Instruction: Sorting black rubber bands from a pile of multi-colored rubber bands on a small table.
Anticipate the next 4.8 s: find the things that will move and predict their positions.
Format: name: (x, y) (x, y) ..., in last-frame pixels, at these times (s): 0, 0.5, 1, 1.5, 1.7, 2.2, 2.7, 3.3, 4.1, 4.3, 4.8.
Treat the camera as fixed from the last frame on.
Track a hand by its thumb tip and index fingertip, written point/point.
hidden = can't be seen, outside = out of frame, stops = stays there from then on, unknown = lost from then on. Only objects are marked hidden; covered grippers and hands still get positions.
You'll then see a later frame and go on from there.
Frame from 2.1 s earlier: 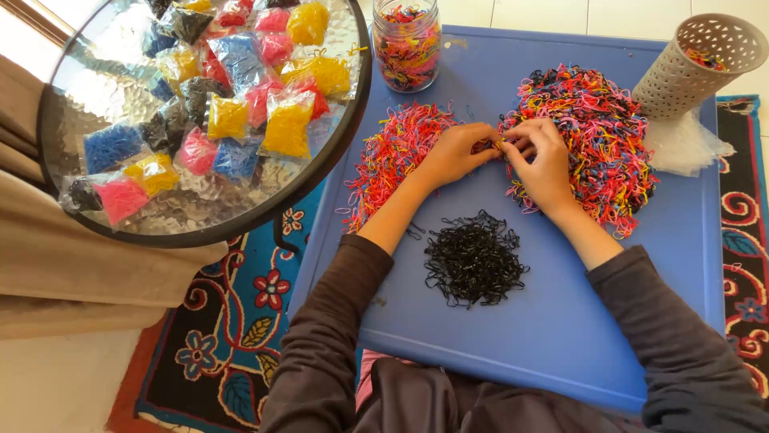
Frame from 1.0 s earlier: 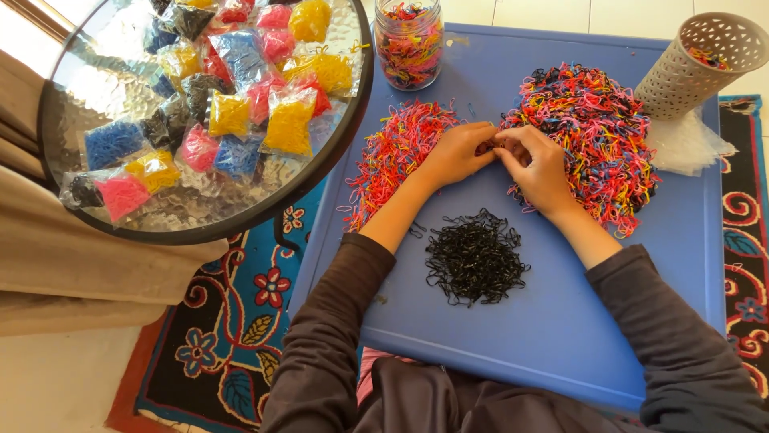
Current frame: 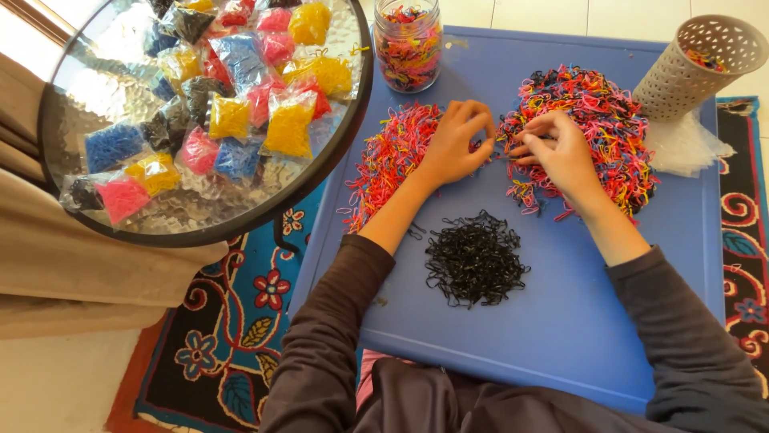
small clump of colored rubber bands: (501, 144) (511, 141) (505, 144) (509, 142) (508, 143) (500, 140) (491, 147) (488, 145) (491, 145) (494, 147) (489, 157)
left hand: (491, 140)/(493, 137) (499, 149)/(508, 136) (499, 147)/(502, 136) (507, 149)/(513, 130) (508, 147)/(507, 135) (499, 128)/(500, 123) (478, 157)/(486, 138) (483, 149)/(486, 139) (485, 150)/(487, 141) (488, 152)/(491, 141) (481, 164)/(480, 148)
right hand: (526, 136)/(527, 126) (519, 143)/(520, 130) (515, 141)/(516, 137) (517, 137)/(517, 133) (512, 142)/(512, 136) (509, 139)/(508, 139) (507, 144)/(508, 134) (531, 139)/(522, 131) (512, 137)/(515, 136) (514, 136)/(517, 131) (523, 134)/(514, 137)

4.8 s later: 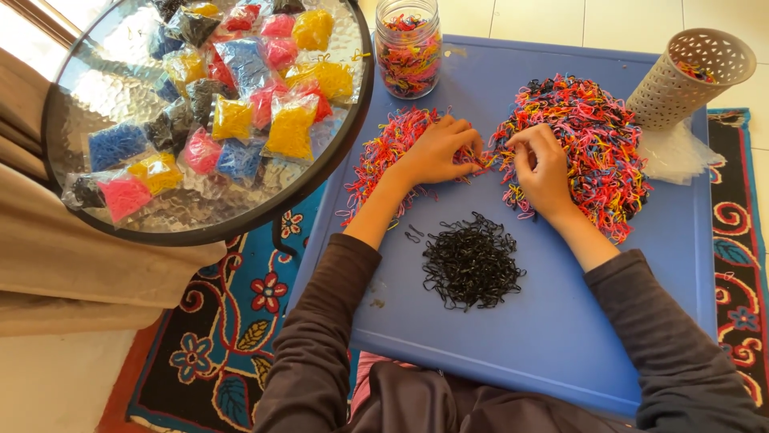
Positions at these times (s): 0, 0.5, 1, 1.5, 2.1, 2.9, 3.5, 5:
left hand: (477, 170)/(476, 154) (480, 162)/(477, 158) (477, 157)/(480, 149) (474, 156)/(475, 141) (472, 154)/(471, 149) (480, 157)/(478, 148) (483, 159)/(481, 152) (477, 156)/(472, 154)
right hand: (518, 141)/(508, 144) (491, 159)/(491, 153) (499, 153)/(499, 151) (513, 151)/(509, 143) (499, 155)/(499, 150) (498, 146)/(500, 147) (498, 148)/(499, 151) (493, 156)/(498, 155)

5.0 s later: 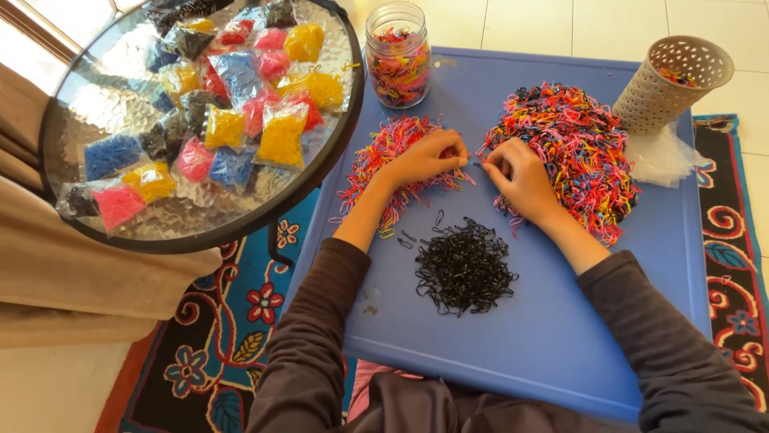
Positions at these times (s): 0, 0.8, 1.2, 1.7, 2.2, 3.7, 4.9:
left hand: (467, 165)/(462, 163) (471, 172)/(466, 167) (468, 163)/(466, 153) (446, 204)/(444, 198) (397, 230)/(414, 217) (468, 313)/(474, 258) (483, 255)/(485, 248)
right hand: (483, 165)/(487, 163) (479, 174)/(483, 168) (485, 172)/(490, 166) (505, 214)/(510, 207) (489, 229)/(491, 227) (513, 232)/(500, 221) (501, 240)/(505, 234)

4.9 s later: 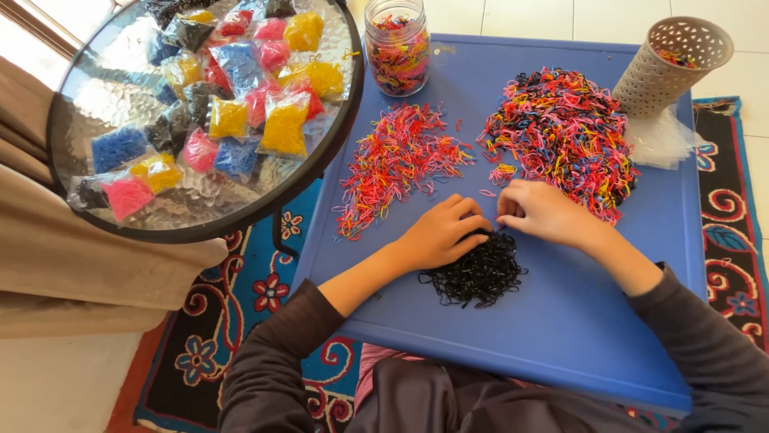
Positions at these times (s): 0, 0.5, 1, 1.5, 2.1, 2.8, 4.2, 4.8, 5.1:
left hand: (486, 237)/(488, 230) (502, 248)/(518, 218) (502, 217)/(514, 173) (486, 217)/(488, 169) (452, 181)/(447, 178) (488, 229)/(491, 218) (478, 163)/(484, 131) (480, 157)/(475, 152) (489, 158)/(484, 154)
right hand: (504, 223)/(507, 217) (511, 155)/(502, 149) (522, 201)/(524, 186) (517, 171)/(518, 166) (468, 176)/(472, 172) (517, 157)/(508, 138) (496, 156)/(503, 142) (497, 156)/(499, 155) (490, 161)/(491, 149)

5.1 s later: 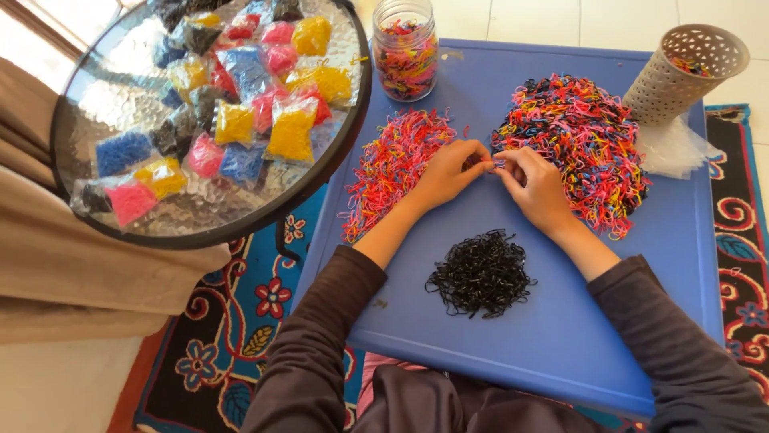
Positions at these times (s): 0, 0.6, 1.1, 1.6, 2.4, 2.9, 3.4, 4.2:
black rubber band: hidden hidden hidden hidden (494, 164) (479, 217) stops
left hand: (494, 166)/(489, 162) (476, 149)/(473, 139) (488, 161)/(481, 157) (493, 167)/(489, 152) (490, 167)/(494, 155) (490, 166)/(494, 144) (490, 160)/(486, 157) (489, 162)/(487, 156)
right hand: (495, 168)/(496, 157) (497, 191)/(496, 191) (515, 151)/(512, 149) (497, 167)/(501, 157) (499, 161)/(500, 158) (500, 160)/(510, 148) (499, 162)/(503, 153) (493, 172)/(500, 161)

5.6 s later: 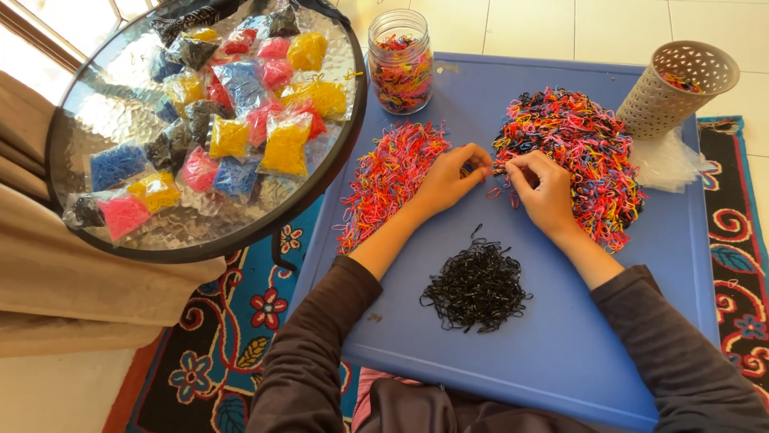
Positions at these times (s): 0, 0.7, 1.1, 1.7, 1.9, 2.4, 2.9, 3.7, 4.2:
left hand: (489, 173)/(492, 164) (492, 170)/(491, 165) (470, 152)/(479, 149) (473, 190)/(474, 175) (471, 190)/(471, 173) (456, 190)/(461, 179) (463, 195)/(467, 185) (497, 184)/(494, 178) (505, 188)/(500, 184)
right hand: (508, 164)/(506, 165) (489, 177)/(495, 174) (516, 160)/(511, 156) (481, 188)/(486, 179) (483, 183)/(489, 181) (504, 217)/(497, 217) (505, 232)/(491, 220) (516, 190)/(515, 182) (511, 189)/(514, 179)

